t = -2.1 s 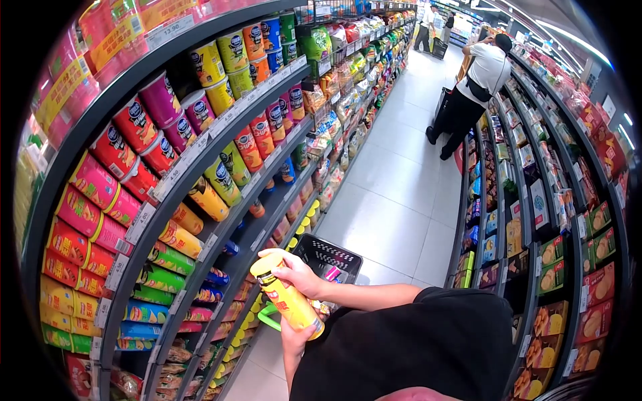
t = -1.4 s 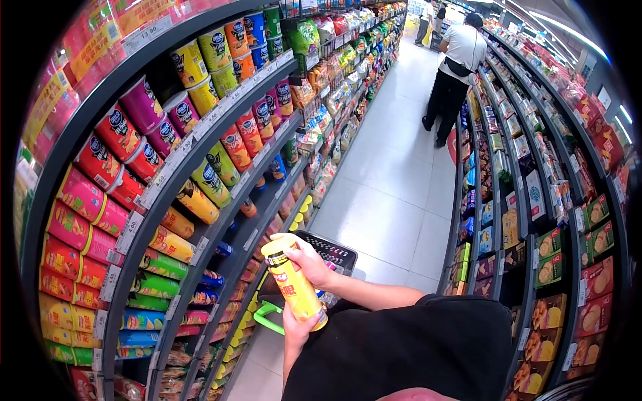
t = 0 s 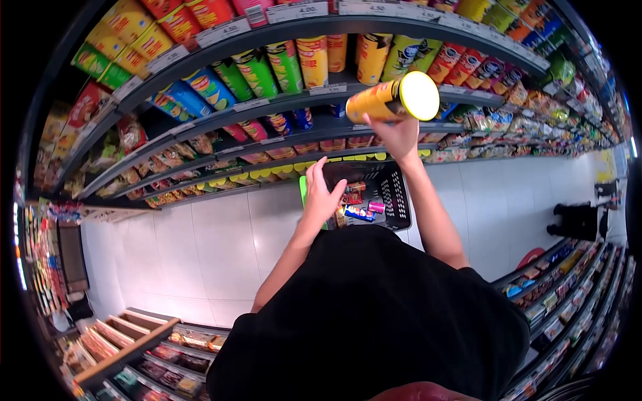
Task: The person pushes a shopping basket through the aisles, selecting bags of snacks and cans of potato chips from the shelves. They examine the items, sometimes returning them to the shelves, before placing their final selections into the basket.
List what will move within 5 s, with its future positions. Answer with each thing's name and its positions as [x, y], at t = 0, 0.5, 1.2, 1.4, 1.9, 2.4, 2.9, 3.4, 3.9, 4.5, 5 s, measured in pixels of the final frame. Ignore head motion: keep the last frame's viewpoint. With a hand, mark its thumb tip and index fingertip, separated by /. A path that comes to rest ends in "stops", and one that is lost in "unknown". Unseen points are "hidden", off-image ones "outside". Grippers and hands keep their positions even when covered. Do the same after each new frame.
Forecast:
black shopping basket with green handle: [369, 195] [351, 198] [367, 194] [377, 183] [368, 193] [323, 225] [339, 213] [384, 170] [330, 164] [371, 182] [408, 191]
tall yellow Lay's chip can: [389, 101] [342, 56] [342, 63] stops
tall orange chip can: [354, 186] [354, 186] [354, 186] [354, 186] [354, 186] [354, 186] [355, 185] [375, 201] [358, 204] [455, 144] [403, 117]
left hand: [342, 184]/[323, 160] [313, 212]/[306, 208] [312, 212]/[310, 206] [313, 209]/[309, 209] [311, 205]/[310, 211] [307, 203]/[306, 209] [309, 200]/[311, 214] [319, 206]/[318, 205] [321, 208]/[320, 206] [326, 202]/[325, 198] [329, 202]/[325, 198]
right hand: [365, 118]/[378, 98] [327, 75]/[343, 52] [349, 86]/[358, 68] [355, 148]/[355, 140] [360, 209]/[361, 209] [361, 186]/[362, 188] [356, 185]/[365, 185] [366, 214]/[363, 217] [324, 226]/[345, 208] [435, 152]/[436, 137] [392, 126]/[400, 116]

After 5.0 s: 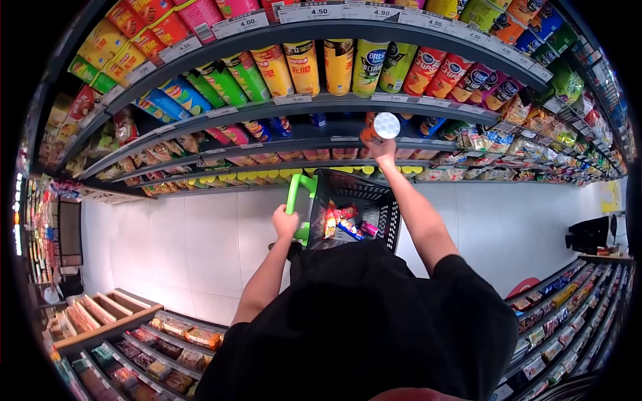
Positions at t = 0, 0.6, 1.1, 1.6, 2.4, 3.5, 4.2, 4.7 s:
tall orange chip can: [379, 130] [392, 128] [360, 122] [352, 122] stops
blue chip can with yellow lid: [350, 230] [350, 230] [350, 230] [350, 230] [350, 230] [350, 230] [350, 230] [366, 234]
short magenta chip can: [369, 230] [369, 230] [369, 230] [369, 230] [369, 230] [380, 222] [380, 233] [379, 228]
left hand: [293, 212]/[290, 207] [295, 211]/[291, 207] [296, 208]/[293, 204] [297, 209]/[294, 205] [306, 209]/[298, 217] [303, 234]/[304, 241] [310, 223]/[308, 227] [306, 226]/[308, 232]
right hand: [365, 139]/[376, 129] [379, 135]/[387, 127] [352, 120]/[363, 113] [361, 138]/[363, 130] [383, 241]/[383, 245] [368, 229]/[370, 222] [369, 238]/[370, 229] [377, 241]/[377, 232]

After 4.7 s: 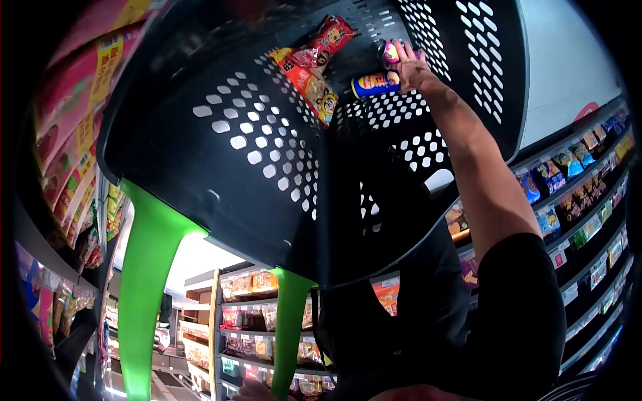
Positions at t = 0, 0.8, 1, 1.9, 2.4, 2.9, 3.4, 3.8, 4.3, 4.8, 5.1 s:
black shopping basket with green handle: [316, 145] [319, 204] [339, 358] outside stops
blue chip can with yellow lid: [377, 84] [360, 92] [363, 102] outside outside hidden hidden hidden hidden hidden hidden
short magenta chip can: [395, 53] [386, 64] [404, 76] hidden outside outside outside hidden hidden hidden hidden
left hand: [238, 400]/outside outside/[249, 400] [248, 396]/[252, 398] outside outside unknown
right hand: [408, 91]/[398, 68] [389, 109]/[378, 79] [395, 128]/[388, 88] outside outside outside outside unknown

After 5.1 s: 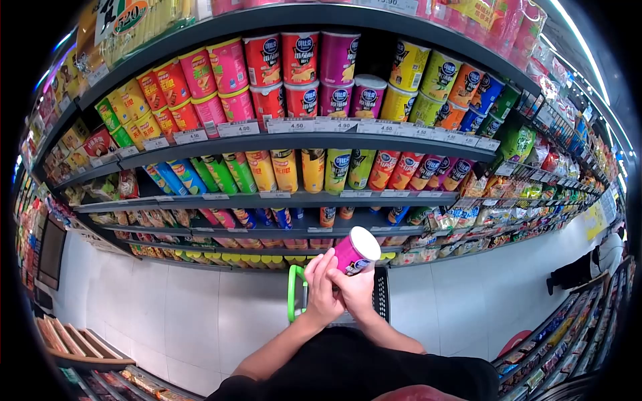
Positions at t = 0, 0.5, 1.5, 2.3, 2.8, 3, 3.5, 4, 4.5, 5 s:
black shopping basket with green handle: [356, 301] [348, 300] [342, 300] [348, 300] [351, 300] [353, 300] [362, 303] [367, 304] [364, 301] [361, 302]
short magenta chip can: [356, 252] [406, 79] [378, 60] stops
left hand: [343, 282]/[332, 256] [302, 296]/[288, 275] [291, 299]/[287, 278] [295, 288]/[292, 278] [295, 288]/[293, 276] [297, 287]/[295, 275] [311, 286]/[311, 275] [321, 287]/[322, 278] [324, 290]/[325, 279] [327, 286]/[327, 276]
right hand: [329, 269]/[352, 244] [389, 97]/[428, 76] [377, 76]/[403, 62] [331, 323]/[333, 320] [351, 322]/[356, 319] [350, 336]/[353, 336] [351, 367]/[349, 369] [344, 370]/[341, 372] [343, 369]/[340, 371] [336, 359]/[332, 360]

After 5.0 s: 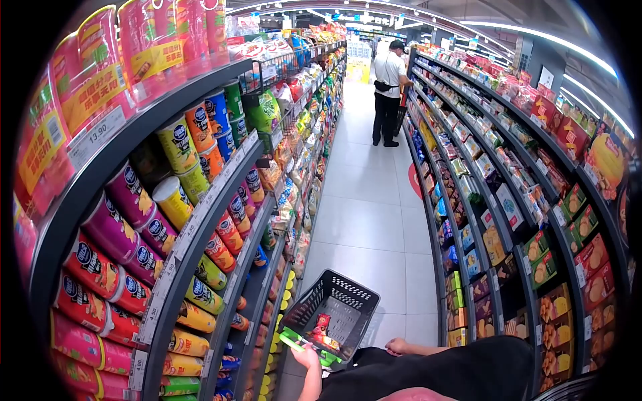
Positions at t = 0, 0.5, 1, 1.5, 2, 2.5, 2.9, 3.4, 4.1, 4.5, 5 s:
black shopping basket with green handle: [331, 316] [330, 321] [332, 322] [342, 321] [339, 331] [339, 331] [341, 331] stops
left hand: [309, 343]/[298, 341] [299, 348]/[293, 346] [303, 353]/[305, 359] [315, 363]/[319, 369] [324, 365]/[329, 368] [321, 366]/[320, 368] [317, 357]/[314, 360] [314, 354]/[311, 356] [315, 348]/[317, 350] stops
right hand: [385, 346]/[385, 349] [391, 360]/[393, 361] [398, 350]/[399, 353] [408, 333]/[408, 336] [349, 301]/[351, 304] [165, 175]/[150, 173] [150, 172]/[142, 169] [144, 174]/[141, 169] [155, 193]/[156, 183] [153, 182]/[149, 180] [131, 167]/[126, 156]

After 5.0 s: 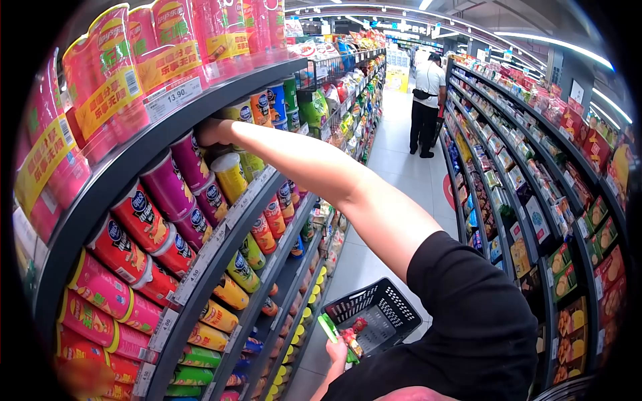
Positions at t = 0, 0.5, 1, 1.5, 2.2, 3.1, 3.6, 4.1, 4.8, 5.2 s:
black shopping basket with green handle: [371, 320] [373, 319] [373, 319] [368, 322] [370, 324] [366, 322] [371, 319] [379, 311] [417, 285] [427, 277]
short yellow chip can: hidden hidden [210, 133] [223, 148] [272, 179] [219, 140] stops
left hand: [338, 335]/[340, 338] [339, 335]/[341, 338] [339, 336]/[340, 339] [338, 336]/[337, 337] [338, 336]/[338, 338] [337, 336]/[339, 337] [338, 336]/[337, 338] [341, 332]/[341, 336] [391, 299]/[386, 300] [432, 258]/[427, 258]
right hand: [192, 139]/[187, 130] [197, 136]/[192, 124] [210, 152]/[204, 130] [232, 168]/[237, 138] [279, 200]/[269, 186] [216, 164]/[226, 138] [243, 173]/[252, 152] [425, 353]/[424, 353] [410, 326]/[409, 327] [442, 295]/[440, 297]

